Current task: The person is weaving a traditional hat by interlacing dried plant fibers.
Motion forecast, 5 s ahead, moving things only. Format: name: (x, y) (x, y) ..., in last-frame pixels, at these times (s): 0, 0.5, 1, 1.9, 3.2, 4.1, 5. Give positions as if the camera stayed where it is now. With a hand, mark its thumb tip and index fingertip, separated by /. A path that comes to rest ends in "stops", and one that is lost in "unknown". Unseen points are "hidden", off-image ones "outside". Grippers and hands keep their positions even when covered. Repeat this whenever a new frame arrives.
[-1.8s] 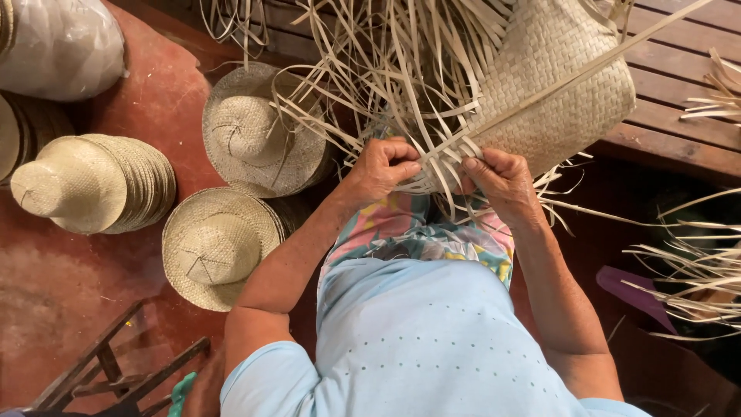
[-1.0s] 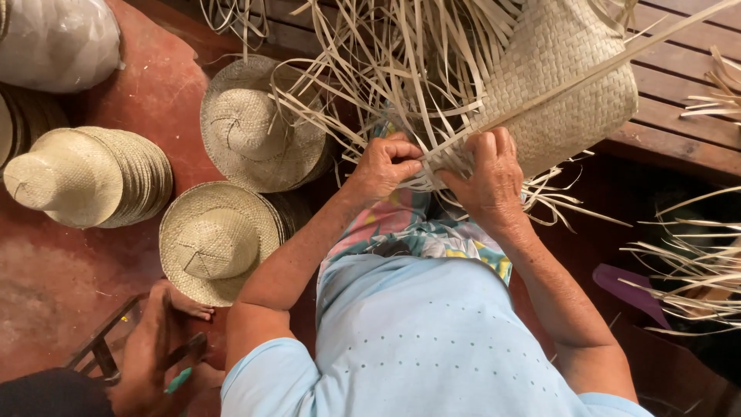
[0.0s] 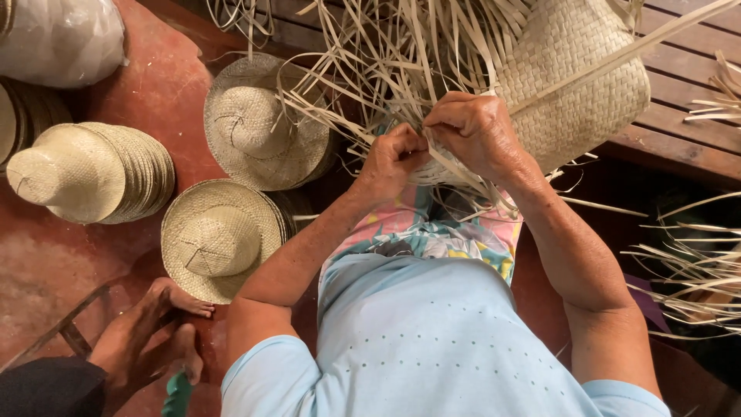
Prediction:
right hand: (430, 131)/(423, 127) (485, 108)/(480, 115) (439, 140)/(433, 141) (445, 153)/(437, 153) (448, 160)/(445, 152) (460, 154)/(447, 154) (449, 154)/(448, 154)

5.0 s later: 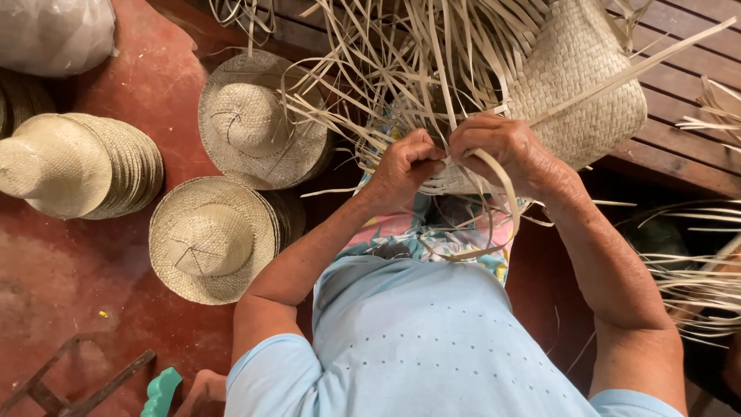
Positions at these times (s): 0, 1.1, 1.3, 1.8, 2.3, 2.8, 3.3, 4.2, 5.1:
left hand: (445, 164)/(446, 160) (450, 164)/(447, 164) (450, 164)/(448, 164) (446, 165)/(445, 164) (444, 161)/(441, 168) (436, 156)/(432, 165) (444, 157)/(439, 163) (441, 157)/(439, 164) (440, 150)/(440, 159)
right hand: (455, 160)/(453, 161) (449, 163)/(451, 161) (452, 156)/(459, 156) (471, 152)/(477, 152) (550, 113)/(553, 118) (497, 150)/(489, 142) (441, 156)/(444, 147) (461, 177)/(460, 164) (456, 142)/(450, 146)

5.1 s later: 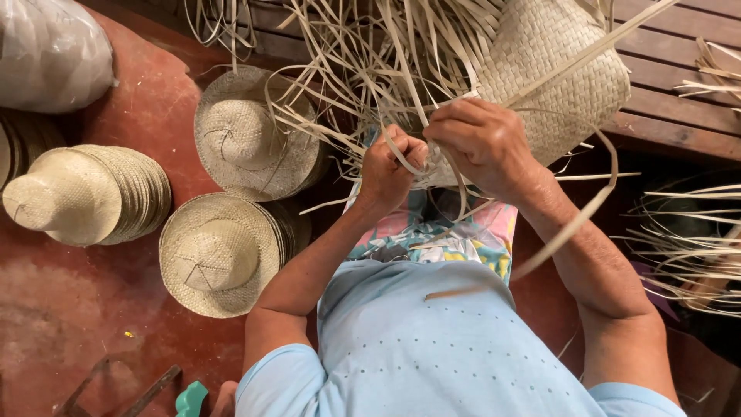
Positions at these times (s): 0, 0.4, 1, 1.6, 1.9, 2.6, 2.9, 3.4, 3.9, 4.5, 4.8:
left hand: (424, 144)/(425, 153) (422, 143)/(423, 147) (425, 144)/(423, 150) (423, 141)/(424, 147) (422, 140)/(425, 145) (433, 147)/(426, 150) (434, 146)/(428, 150) (435, 152)/(429, 161) (415, 124)/(431, 141) (436, 147)/(424, 159) (435, 146)/(432, 149)
right hand: (435, 134)/(430, 139) (447, 206)/(444, 209) (426, 197)/(425, 202) (436, 230)/(433, 225) (438, 174)/(434, 171) (447, 170)/(456, 163) (449, 176)/(446, 173) (442, 130)/(427, 124) (446, 127)/(435, 118) (443, 132)/(431, 124) (441, 134)/(431, 124)

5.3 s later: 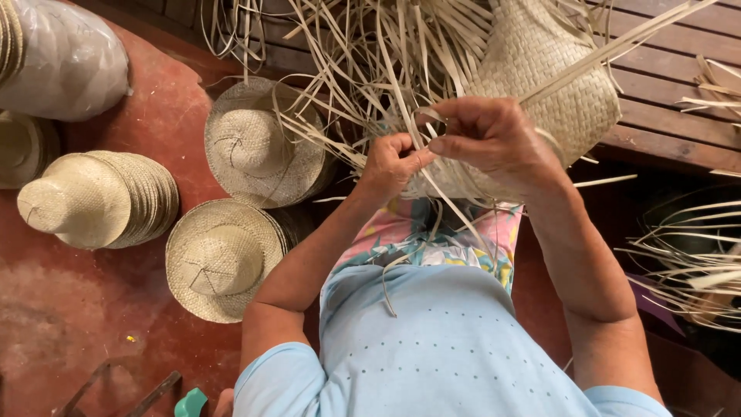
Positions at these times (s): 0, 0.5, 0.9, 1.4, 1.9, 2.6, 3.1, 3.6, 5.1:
left hand: (435, 154)/(414, 170) (445, 152)/(442, 149) (436, 154)/(416, 173) (445, 150)/(434, 161) (447, 151)/(438, 160) stops
right hand: (434, 143)/(425, 124) (435, 140)/(441, 140) (450, 171)/(460, 177) (477, 169)/(480, 174) (458, 173)/(462, 169) (463, 138)/(454, 134) (456, 150)/(459, 135) (455, 160)/(460, 151) unknown

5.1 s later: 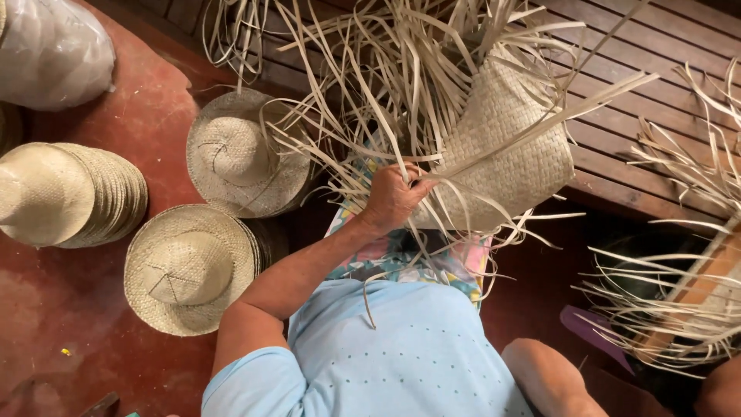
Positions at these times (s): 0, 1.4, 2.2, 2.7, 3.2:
left hand: (433, 180)/(424, 188) (432, 189)/(414, 189) (430, 172)/(403, 191) (409, 278)/(403, 280) (403, 190)/(399, 190)

